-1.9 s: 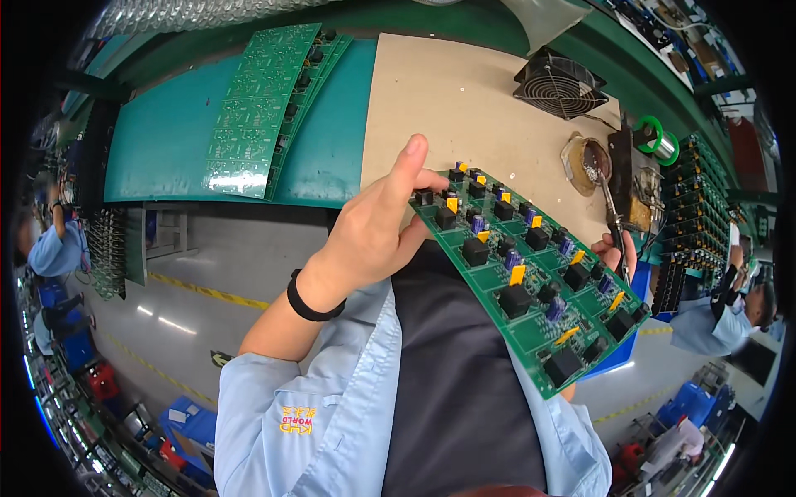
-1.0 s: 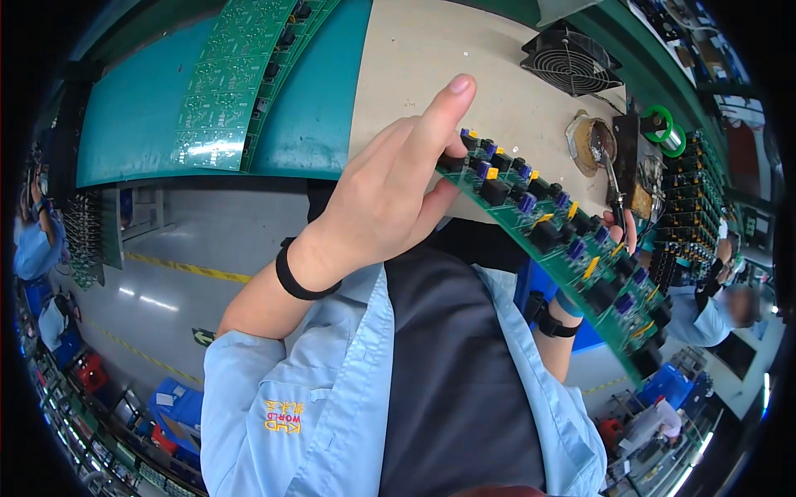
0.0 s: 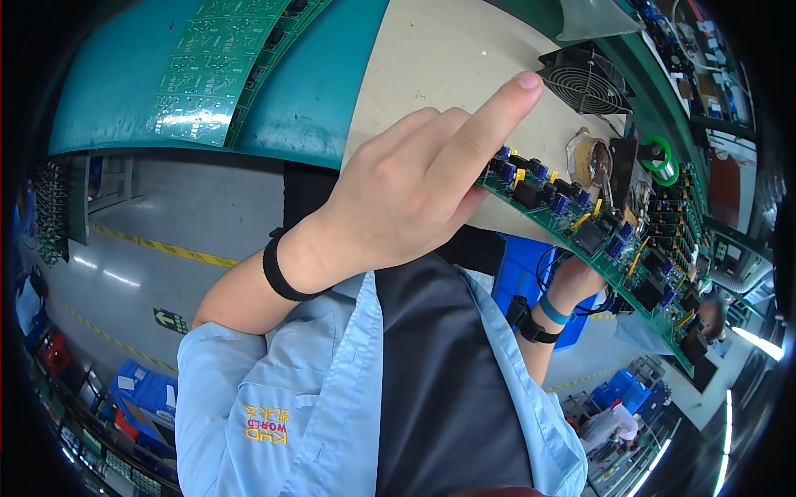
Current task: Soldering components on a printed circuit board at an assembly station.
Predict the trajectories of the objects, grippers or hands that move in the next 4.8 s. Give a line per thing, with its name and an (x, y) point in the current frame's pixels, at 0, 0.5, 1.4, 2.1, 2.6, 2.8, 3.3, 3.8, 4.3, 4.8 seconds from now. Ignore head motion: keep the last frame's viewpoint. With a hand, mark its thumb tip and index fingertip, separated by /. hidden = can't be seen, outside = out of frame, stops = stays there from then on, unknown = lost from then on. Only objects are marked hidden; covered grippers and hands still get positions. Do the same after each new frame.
green printed circuit board panel: (597, 248) (611, 162) (481, 120) (491, 127) (519, 156) stops
soldering iron with black handle: (609, 211) (611, 224) (606, 234) (607, 240) (561, 257) (556, 255) (553, 254) stops
left hand: (447, 173)/(518, 85) (428, 153)/(493, 88) (453, 145)/(458, 106) (466, 153)/(468, 120) (494, 181)/(498, 150) (498, 186)/(504, 152) unknown
right hand: (597, 239)/(612, 222) (612, 239)/(618, 222) (606, 254)/(612, 236) (606, 268)/(615, 246) (565, 311)/(586, 262) (560, 308)/(579, 261) (558, 307)/(577, 260) (560, 309)/(576, 258) stops

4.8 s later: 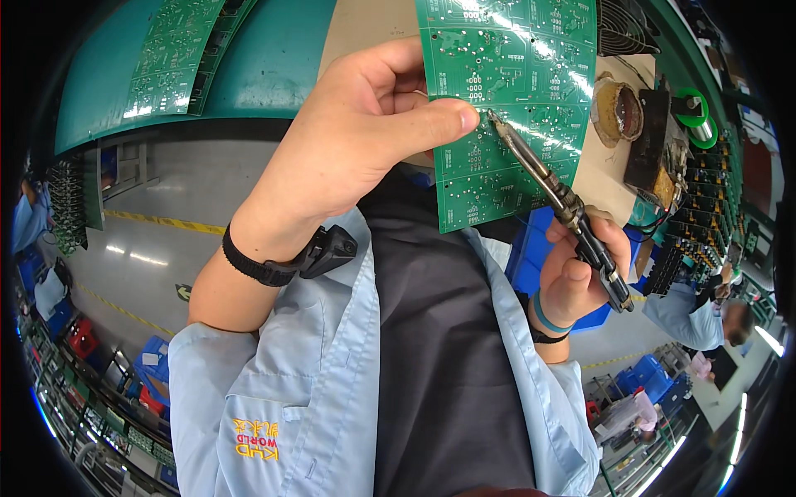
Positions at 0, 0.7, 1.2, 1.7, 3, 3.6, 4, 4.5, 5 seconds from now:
green printed circuit board panel: (512, 72) (508, 71) (508, 74) (506, 70) (507, 77) (500, 74) (496, 74) (480, 43) (488, 40)
soldering iron with black handle: (566, 207) (562, 207) (561, 205) hidden (561, 209) (558, 209) (556, 208) (639, 212) (633, 206)
left hand: (475, 117)/(481, 71) (472, 117)/(478, 72) (472, 119)/(475, 72) (471, 115)/(474, 69) (473, 122)/(478, 73) (469, 117)/(470, 70) (467, 116)/(469, 70) (454, 115)/(457, 70) (444, 114)/(451, 73)

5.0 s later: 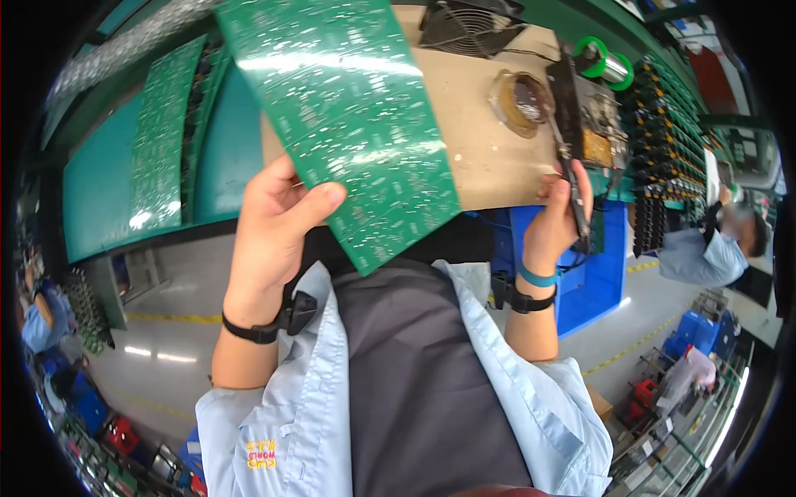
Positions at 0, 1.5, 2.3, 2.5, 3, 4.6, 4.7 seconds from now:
green printed circuit board panel: (351, 114) (342, 136) (336, 143) (337, 142) (329, 143) (347, 142) (347, 142)
soldering iron with black handle: (571, 180) (559, 168) (559, 167) (559, 167) (556, 167) (565, 161) (565, 161)
left hand: (337, 185)/(337, 151) (320, 154)/(338, 145) (326, 153)/(337, 151) (329, 160)/(337, 155) (339, 191)/(325, 152) (365, 166)/(343, 141) (365, 167)/(343, 141)

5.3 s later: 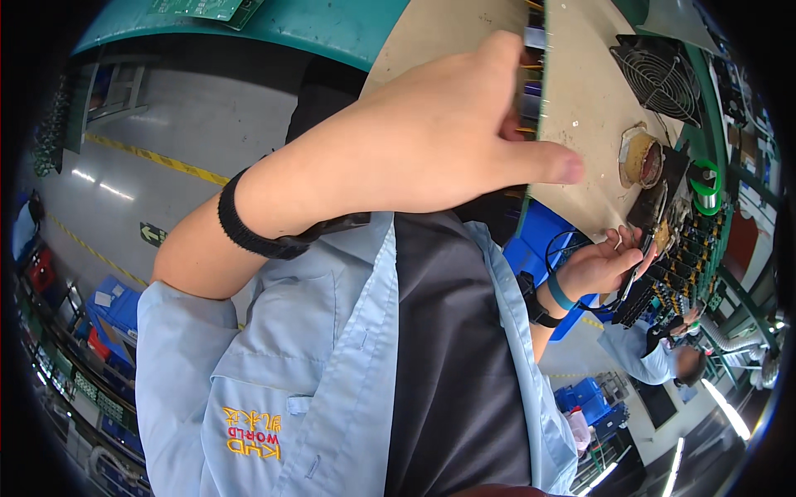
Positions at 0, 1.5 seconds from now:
left hand: (571, 162)/(528, 85) (501, 110)/(484, 51)

